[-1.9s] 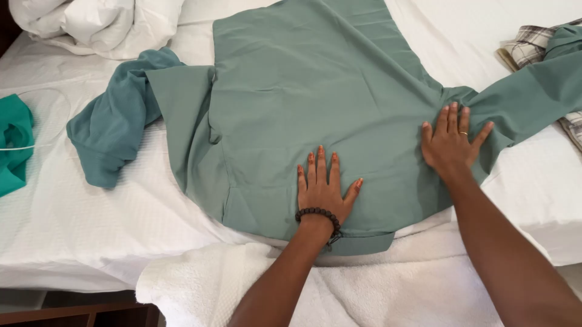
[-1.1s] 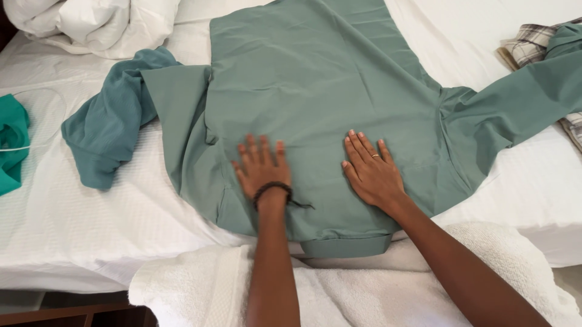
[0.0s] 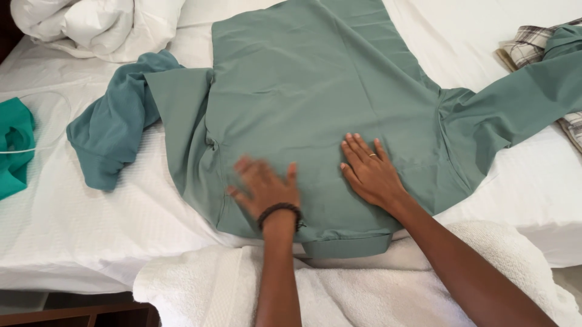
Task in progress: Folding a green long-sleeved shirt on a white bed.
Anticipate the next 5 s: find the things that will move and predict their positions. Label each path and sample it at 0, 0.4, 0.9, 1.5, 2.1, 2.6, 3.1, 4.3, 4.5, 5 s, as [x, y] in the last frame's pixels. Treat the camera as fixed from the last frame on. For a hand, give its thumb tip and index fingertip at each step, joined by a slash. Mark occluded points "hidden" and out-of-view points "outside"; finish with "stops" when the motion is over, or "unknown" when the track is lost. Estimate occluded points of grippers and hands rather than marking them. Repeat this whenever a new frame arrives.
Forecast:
left hand: [292, 166]/[257, 159] [333, 139]/[320, 120] [302, 141]/[276, 129] [363, 168]/[344, 143] [360, 170]/[343, 144] [363, 174]/[344, 146] [343, 154]/[330, 127] [339, 138]/[318, 120] stops
right hand: [347, 164]/[348, 142] [343, 154]/[340, 132] [384, 131]/[404, 107] [461, 148]/[476, 117] unknown

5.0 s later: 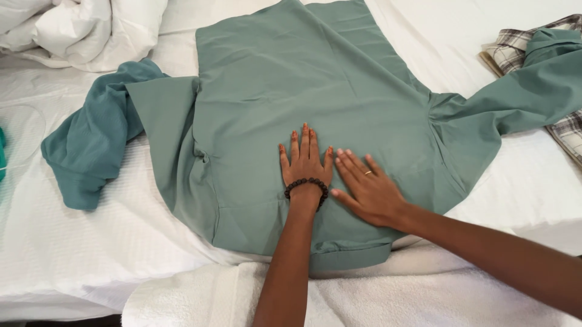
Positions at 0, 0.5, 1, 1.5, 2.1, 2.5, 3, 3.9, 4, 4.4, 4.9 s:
left hand: [330, 150]/[310, 130] [328, 150]/[309, 131] [319, 141]/[294, 126] [241, 136]/[217, 130] [142, 164]/[134, 175] [159, 162]/[148, 145] [90, 200]/[65, 221] [49, 169]/[35, 175] [66, 160]/[56, 165] [65, 187]/[62, 185] [71, 154]/[16, 153]
right hand: [337, 188]/[343, 152] [418, 155]/[430, 125] [336, 162]/[339, 135] stops

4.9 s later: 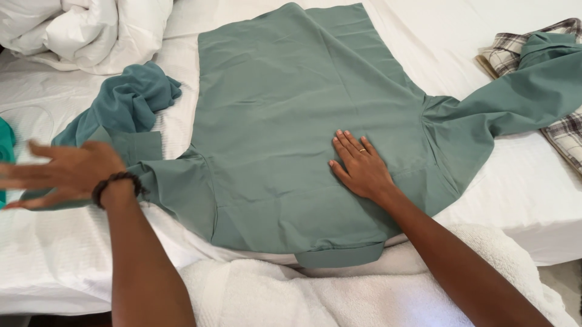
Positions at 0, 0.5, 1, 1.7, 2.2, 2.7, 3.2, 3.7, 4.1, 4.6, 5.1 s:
green long-sleeved shirt: [308, 134] [308, 134] [308, 134] [310, 138] [323, 171] stops
left hand: [77, 153]/[25, 152] [288, 173]/[265, 151] [200, 208]/[165, 191] [199, 207]/[188, 190] [197, 254]/[174, 240] [326, 165]/[306, 146] [338, 175]/[309, 151] [337, 174]/[309, 151] [338, 175]/[310, 151] [338, 177]/[311, 153] [360, 170]/[327, 148]
right hand: [333, 163]/[336, 138] [397, 138]/[407, 124] [447, 176]/[454, 164] [451, 175]/[451, 158] [494, 224]/[509, 189] [323, 175]/[333, 142] [406, 129]/[417, 107] [370, 189]/[367, 153] [383, 139]/[405, 120] [397, 127]/[411, 103] [343, 162]/[349, 136]

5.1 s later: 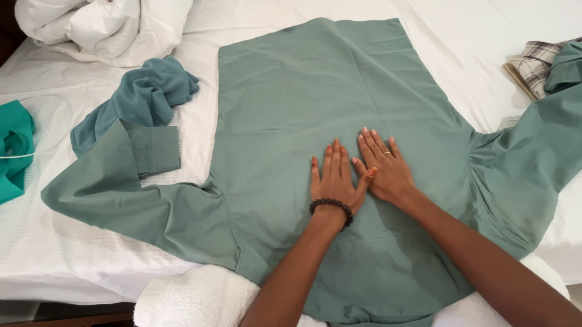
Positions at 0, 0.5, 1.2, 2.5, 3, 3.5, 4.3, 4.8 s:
green long-sleeved shirt: [341, 173] [341, 173] [341, 173] [346, 192] [347, 191] stops
left hand: [372, 171]/[339, 147] [249, 146]/[213, 148] [248, 146]/[224, 137] [241, 157]/[235, 147] [240, 155]/[236, 137] [240, 173]/[238, 158] [239, 146]/[233, 125] [241, 122]/[233, 112]
right hand: [355, 162]/[362, 136] [355, 160]/[362, 134] [416, 129]/[433, 109] [465, 141]/[473, 117] [478, 141]/[474, 138] [471, 152]/[464, 137] [462, 121]/[459, 109] [437, 89]/[434, 92]

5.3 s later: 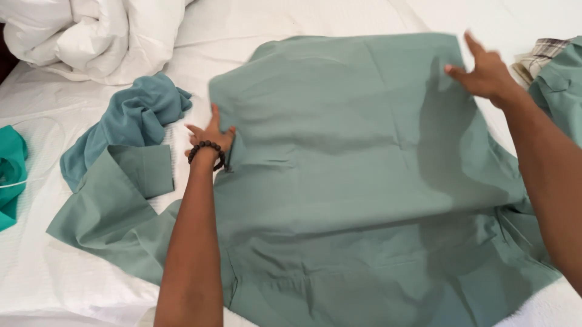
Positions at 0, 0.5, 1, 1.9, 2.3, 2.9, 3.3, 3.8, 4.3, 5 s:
left hand: [234, 129]/[212, 106] [247, 187]/[229, 160] [343, 173]/[322, 151] [339, 147]/[327, 131] [268, 149]/[250, 134] [357, 165]/[344, 144] [249, 156]/[227, 150] [361, 176]/[350, 149] [244, 177]/[217, 181] [358, 139]/[337, 122]
right hand: [446, 71]/[470, 34] [423, 142]/[445, 123] [328, 203]/[333, 163] [337, 158]/[336, 132] [428, 124]/[450, 101] [354, 170]/[355, 142] [436, 136]/[461, 115] [359, 181]/[362, 152] [442, 155]/[475, 141] [348, 148]/[348, 121]

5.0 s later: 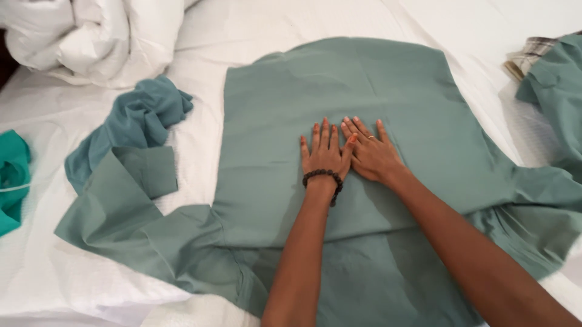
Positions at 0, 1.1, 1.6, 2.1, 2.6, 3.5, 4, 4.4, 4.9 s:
left hand: [353, 140]/[332, 124] [363, 163]/[336, 138] [253, 152]/[230, 147] [356, 164]/[339, 145] [238, 164]/[219, 158] [344, 124]/[330, 110] [244, 134]/[228, 124] [231, 159]/[203, 155] [351, 167]/[337, 147]
right hand: [344, 150]/[343, 123] [363, 162]/[370, 135] [434, 134]/[463, 116] [346, 190]/[347, 161] [443, 141]/[474, 126] [341, 135]/[347, 108] [427, 108]/[453, 89] [465, 126]/[500, 111] [352, 171]/[356, 142]

